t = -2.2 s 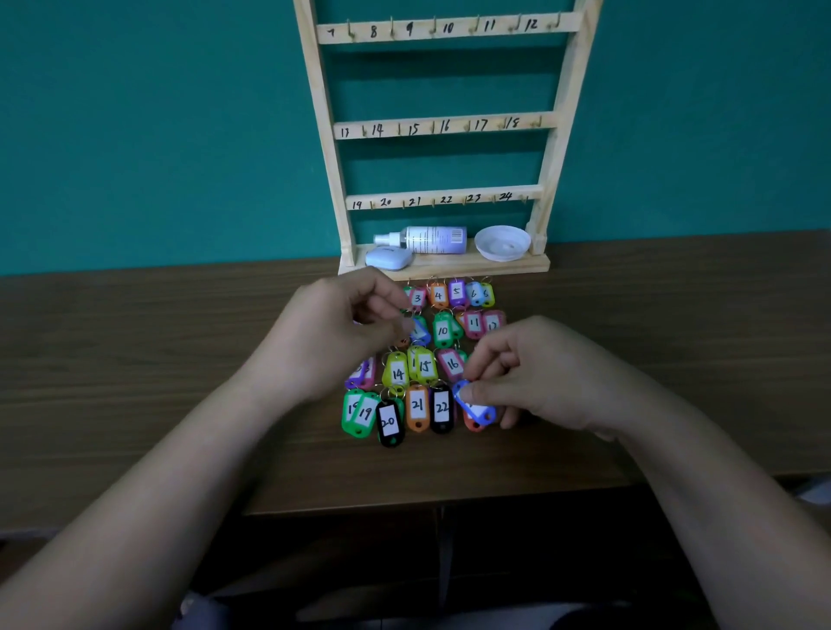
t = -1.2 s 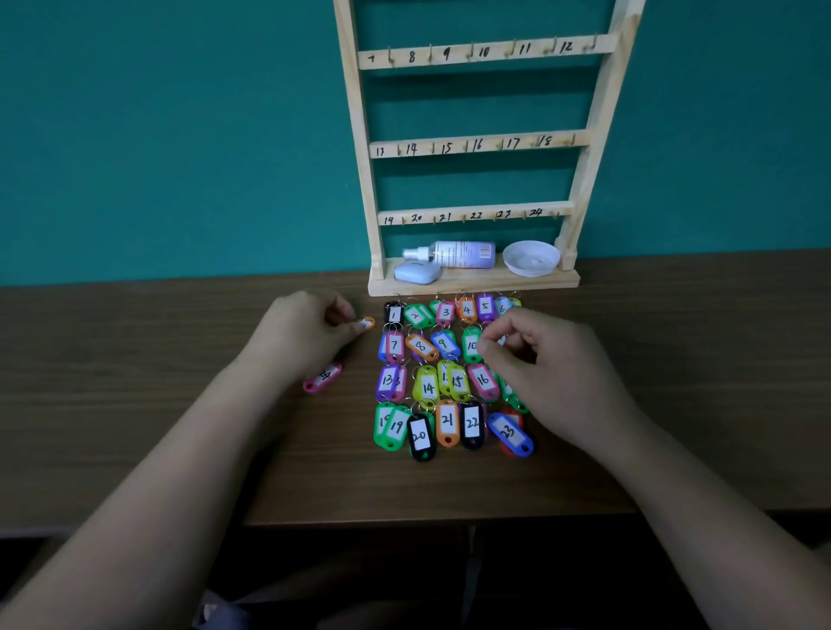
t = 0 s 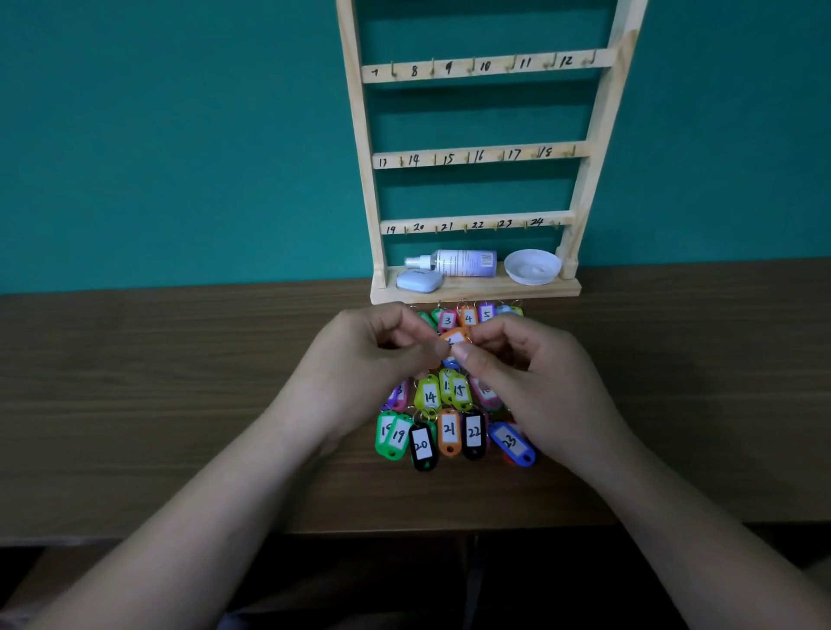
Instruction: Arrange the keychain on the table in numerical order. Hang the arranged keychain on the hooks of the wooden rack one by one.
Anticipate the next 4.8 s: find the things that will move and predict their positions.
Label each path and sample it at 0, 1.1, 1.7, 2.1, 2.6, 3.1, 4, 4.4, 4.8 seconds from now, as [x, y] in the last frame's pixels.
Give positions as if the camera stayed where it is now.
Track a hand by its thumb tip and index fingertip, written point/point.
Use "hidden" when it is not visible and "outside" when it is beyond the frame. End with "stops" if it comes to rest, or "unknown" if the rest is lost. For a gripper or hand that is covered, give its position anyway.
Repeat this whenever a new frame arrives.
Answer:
orange key tag 24: [454, 339] [458, 363] [501, 375] [546, 425] [563, 440] stops
pink key tag 24: hidden [335, 376] [364, 366] [471, 402] [529, 418] [544, 427] [541, 443] stops
left hand: [447, 348]/[438, 351] [341, 377]/[328, 369] [380, 347]/[363, 350] [478, 378]/[454, 390] [530, 393]/[509, 404] [525, 401]/[524, 405] [384, 314]/[382, 321] [386, 311]/[380, 303] [398, 320]/[397, 305]
right hand: [460, 352]/[460, 350] [472, 349]/[465, 346] [502, 358]/[501, 356] [535, 401]/[535, 401] [543, 385]/[543, 385] [547, 416]/[541, 393] [532, 334]/[531, 332] [533, 332]/[528, 326] [531, 330]/[527, 327]

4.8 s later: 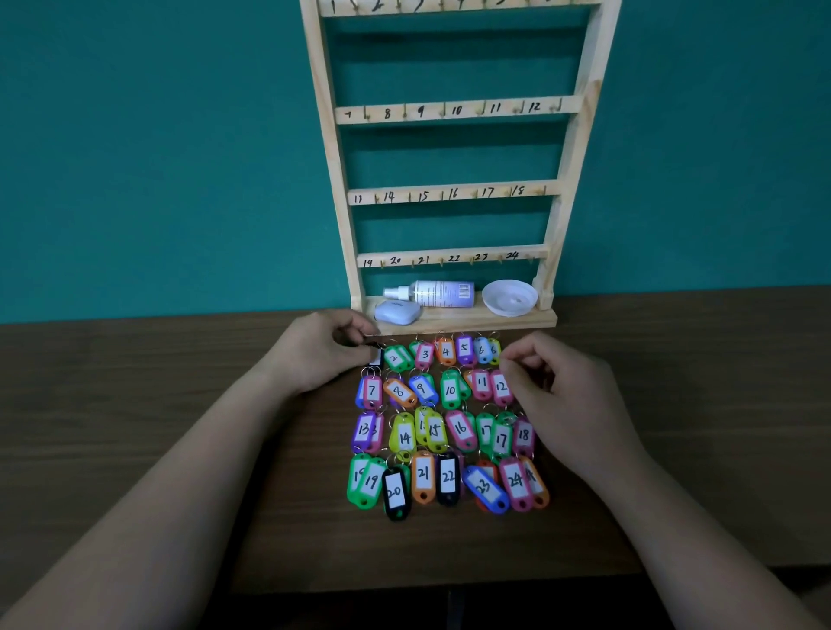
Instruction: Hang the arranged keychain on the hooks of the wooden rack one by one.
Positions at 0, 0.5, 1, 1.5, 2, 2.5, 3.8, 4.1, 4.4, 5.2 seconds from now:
black key tag 1: hidden hidden [392, 336] [449, 351] [462, 360] [468, 372] [360, 14] [356, 8] [338, 40] [316, 4]
black key tag 1: [374, 356] [367, 357] [380, 332] [442, 355] [438, 369] [442, 392] [353, 238] [357, 223] [357, 202] [324, 152]
left hand: [374, 354]/[373, 338] [357, 347]/[364, 349] [369, 315]/[373, 317] [433, 343]/[434, 344] [442, 345]/[444, 341] [450, 375]/[446, 358] [331, 211]/[337, 218] [334, 195]/[340, 200] [332, 171]/[337, 180] [274, 143]/[287, 154]
right hand: [505, 368]/[500, 366] [503, 373]/[497, 372] [493, 372]/[486, 372] [436, 370]/[446, 358] [456, 349]/[454, 340] [460, 348]/[457, 359] outside/[363, 8] outside/[365, 12] [380, 18]/[363, 39] [314, 115]/[313, 137]

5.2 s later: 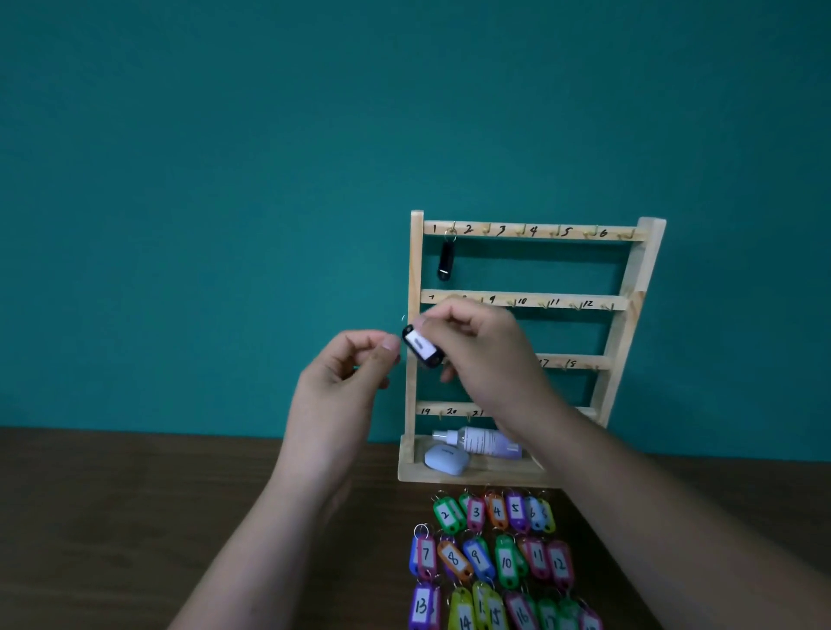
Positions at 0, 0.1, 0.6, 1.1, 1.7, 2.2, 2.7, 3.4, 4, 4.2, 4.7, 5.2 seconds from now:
black key tag 1: [422, 346] [437, 309] [456, 246] [458, 253] [447, 262] stops
green key tag 2: [447, 514] [447, 514] [447, 514] [447, 514] [447, 514] [447, 514] [447, 514] [449, 515] [447, 486] [469, 477] [490, 356] [486, 253]
green key tag 2: [458, 513] [458, 513] [458, 513] [458, 513] [458, 513] [458, 513] hidden hidden [437, 492] [444, 476] [450, 450] [459, 436]
left hand: [388, 342]/[393, 347] [389, 355]/[394, 361] [406, 401]/[411, 403] [412, 410]/[417, 419] [408, 432]/[417, 434] [419, 474]/[417, 477] [431, 484]/[414, 499] [432, 482]/[421, 497] [428, 464]/[426, 474] [431, 446]/[436, 451] [444, 418]/[448, 423] [450, 411]/[450, 419]
right hand: [419, 319]/[416, 335] [437, 286]/[432, 302] [467, 229]/[460, 247] [471, 232]/[462, 250] [466, 329]/[462, 343] [473, 449]/[474, 458] [447, 485]/[449, 480] [445, 488]/[448, 494] [459, 464]/[457, 477] [468, 446]/[461, 454] [494, 325]/[491, 333] [502, 212]/[494, 226]

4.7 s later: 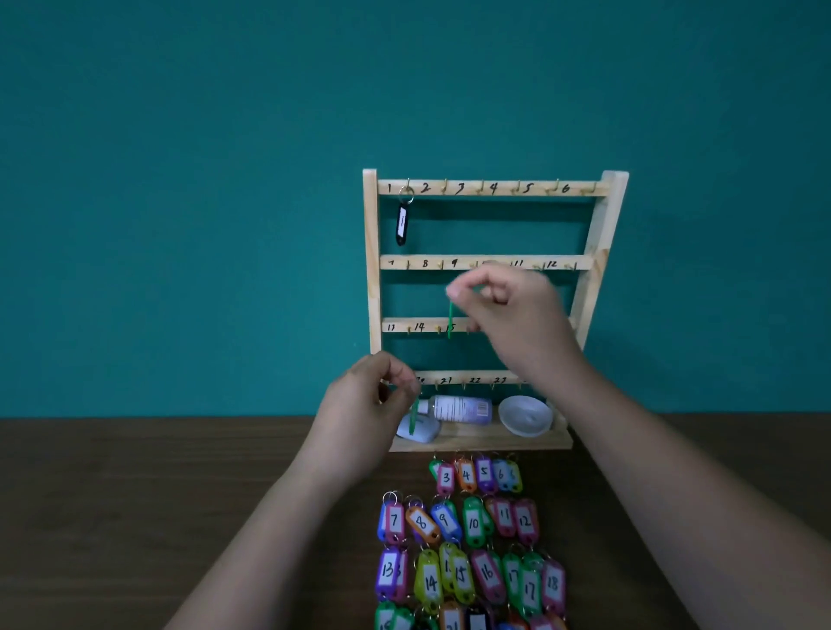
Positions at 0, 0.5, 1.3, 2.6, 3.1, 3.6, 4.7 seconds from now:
green key tag 2: [451, 318] [444, 211] [446, 223] [446, 223] hidden hidden hidden
green key tag 2: [413, 416] [423, 401] [414, 381] [441, 224] stops
left hand: [408, 385]/[412, 389] [413, 377]/[413, 385] [399, 354]/[402, 359] [400, 395]/[412, 398] [421, 427]/[426, 431] [450, 448]/[432, 457] [431, 444]/[436, 454]
right hand: [455, 286]/[453, 295] [460, 165]/[452, 182] [405, 323]/[413, 334] [458, 207]/[456, 196] [487, 350]/[479, 338] [476, 423]/[474, 428] [445, 459]/[457, 451]

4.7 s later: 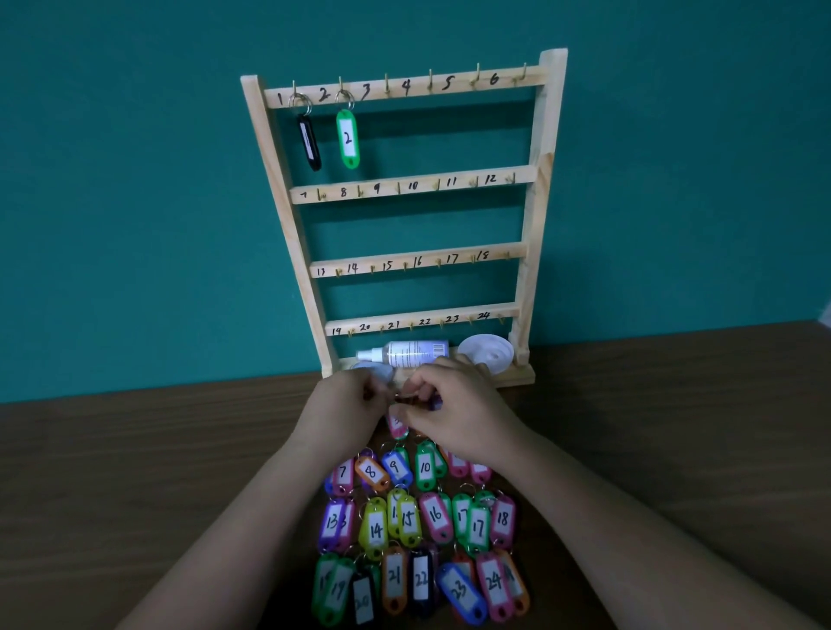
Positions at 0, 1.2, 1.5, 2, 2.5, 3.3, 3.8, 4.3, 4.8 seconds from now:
green key tag 3: hidden [416, 215] [398, 121] [393, 112] [404, 124] [404, 124] [404, 124] [404, 124] hidden
pink key tag 3: [397, 423] [440, 348] [436, 355] [436, 351] [436, 346] [422, 277] [379, 127] [390, 134] [390, 134]
left hand: [382, 393]/[387, 402] [384, 189]/[382, 200] [370, 84]/[371, 93] [369, 66]/[374, 79] [412, 251]/[409, 262] [415, 245]/[414, 255] [366, 67]/[377, 76] [371, 85]/[370, 67] [391, 351]/[399, 351]
right hand: [392, 407]/[407, 397] [441, 330]/[433, 338] [437, 340]/[431, 352] [436, 343]/[432, 358] [438, 336]/[431, 349] [437, 338]/[432, 345] [433, 345]/[429, 354] [432, 344]/[428, 356] [426, 373]/[421, 372]

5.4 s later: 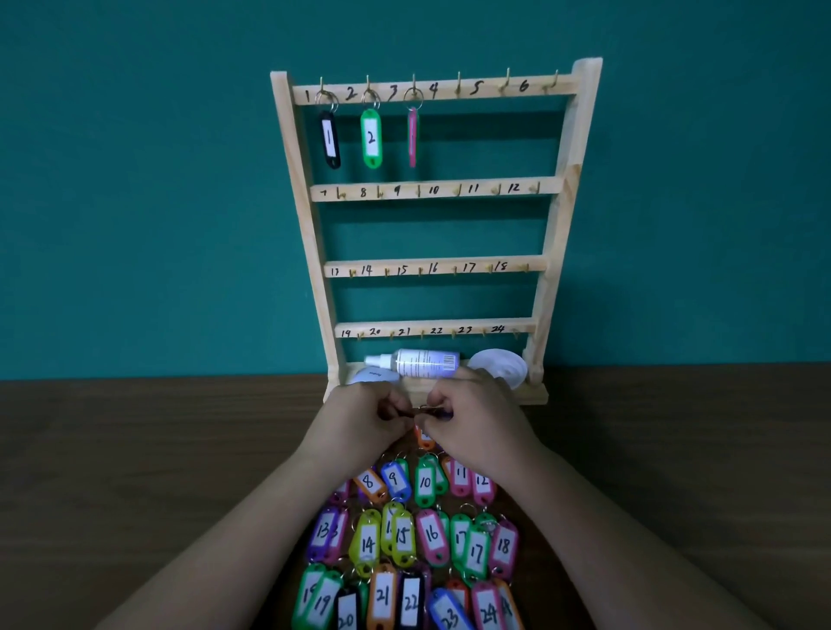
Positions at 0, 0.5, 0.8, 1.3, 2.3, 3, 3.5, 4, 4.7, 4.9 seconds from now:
red key tag 4: hidden hidden hidden [410, 396] [452, 252] hidden hidden [511, 94] stops
orange key tag 4: [425, 436] [421, 433] [418, 432] [423, 398] [447, 377] [441, 384] [439, 387] [442, 376] [452, 369] [463, 322]
left hand: [406, 419]/[408, 412] [402, 419]/[406, 410] [397, 413]/[408, 402] [406, 380]/[408, 380] [443, 234]/[441, 250] [453, 70]/[447, 101] [442, 58]/[438, 87] [437, 191]/[427, 201] [438, 344]/[438, 353] [438, 295]/[442, 308]
right hand: [418, 411]/[430, 406] [418, 408]/[418, 408] [415, 409]/[410, 409] [421, 374]/[418, 377] [449, 353]/[442, 358] [444, 356]/[437, 367] [442, 358]/[435, 369] [448, 350]/[439, 359] [454, 345]/[445, 349] [474, 330]/[457, 346]

